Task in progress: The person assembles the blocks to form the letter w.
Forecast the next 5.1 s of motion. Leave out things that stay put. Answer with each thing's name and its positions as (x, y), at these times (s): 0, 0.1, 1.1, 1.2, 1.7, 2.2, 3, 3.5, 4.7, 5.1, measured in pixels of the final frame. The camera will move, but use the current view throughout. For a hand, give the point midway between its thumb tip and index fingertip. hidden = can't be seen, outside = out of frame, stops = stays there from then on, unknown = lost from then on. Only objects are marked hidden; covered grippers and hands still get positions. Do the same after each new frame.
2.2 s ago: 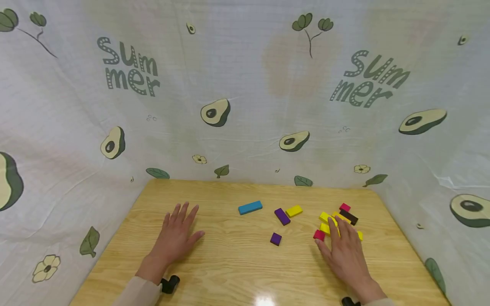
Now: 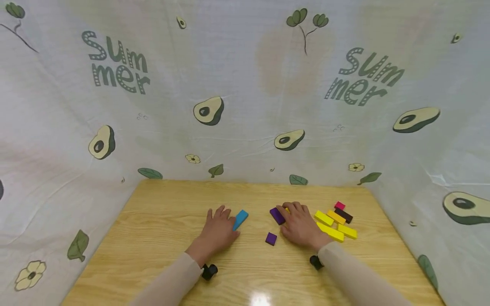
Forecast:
long blue block: (240, 219) (240, 222) (235, 222) (233, 223) (230, 225) (228, 227) (218, 228) (207, 237) stops
purple rectangular block: (277, 216) (277, 216) (277, 216) (277, 216) (276, 216) (276, 216) (274, 214) (269, 213) stops
left hand: (238, 229) (237, 232) (237, 229) (236, 230) (231, 227) (229, 231) (218, 231) (207, 241) (211, 243) (210, 244)
right hand: (281, 218) (281, 218) (280, 218) (280, 218) (278, 218) (280, 218) (278, 217) (274, 216) stops

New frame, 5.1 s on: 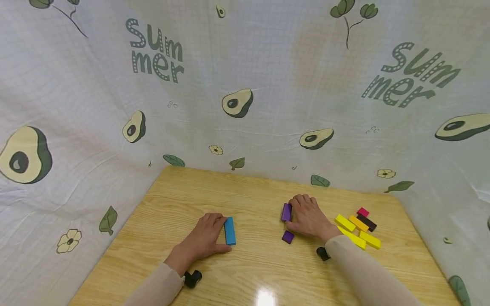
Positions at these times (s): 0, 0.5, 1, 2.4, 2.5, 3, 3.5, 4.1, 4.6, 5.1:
purple rectangular block: (286, 212) (284, 213) (276, 211) (251, 210) (250, 211) (241, 208) (238, 208) (230, 204) stops
right hand: (291, 216) (288, 216) (280, 214) (254, 213) (253, 213) (244, 211) (240, 210) (233, 206) stops

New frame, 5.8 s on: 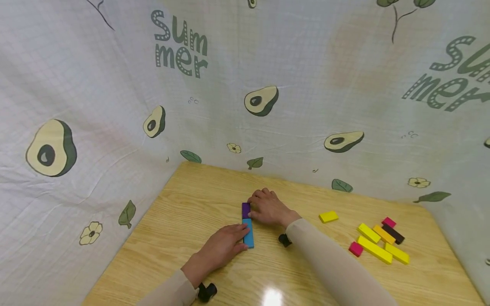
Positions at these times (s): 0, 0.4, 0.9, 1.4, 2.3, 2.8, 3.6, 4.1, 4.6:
left hand: (250, 241) (250, 241) (250, 240) (248, 230) stops
right hand: (249, 211) (248, 211) (248, 211) (248, 211) (248, 211) (258, 208) (304, 221) (319, 222) (332, 224)

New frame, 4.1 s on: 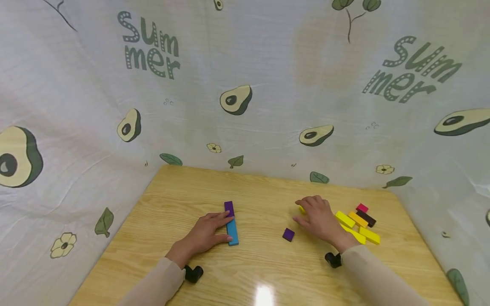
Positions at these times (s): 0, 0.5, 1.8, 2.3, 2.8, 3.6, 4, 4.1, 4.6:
small purple square block: (289, 235) (289, 235) (289, 235) (289, 234) (289, 234) (264, 235) (252, 242) (251, 243) (244, 248)
right hand: (298, 213) (309, 214) (294, 237) (294, 239) (294, 239) (269, 240) (256, 245) (255, 246) (248, 250)

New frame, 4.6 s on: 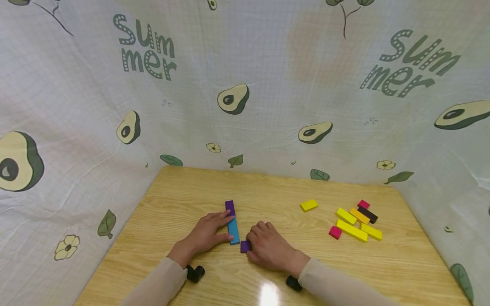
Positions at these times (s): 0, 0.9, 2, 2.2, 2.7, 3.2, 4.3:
right hand: (249, 249) (248, 250) (254, 246) (261, 240) (279, 225) (303, 209) (310, 211)

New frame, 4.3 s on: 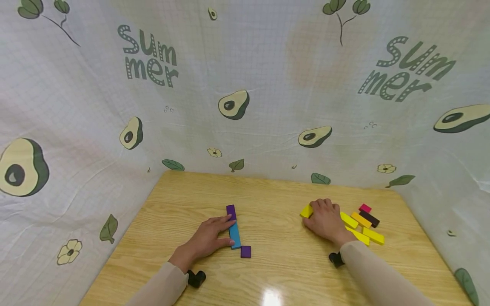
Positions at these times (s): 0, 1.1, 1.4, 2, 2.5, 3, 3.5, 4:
short yellow block: (307, 211) (294, 217) (286, 222) (271, 233) (260, 238) stops
right hand: (311, 214) (299, 222) (291, 227) (274, 238) (265, 243) stops

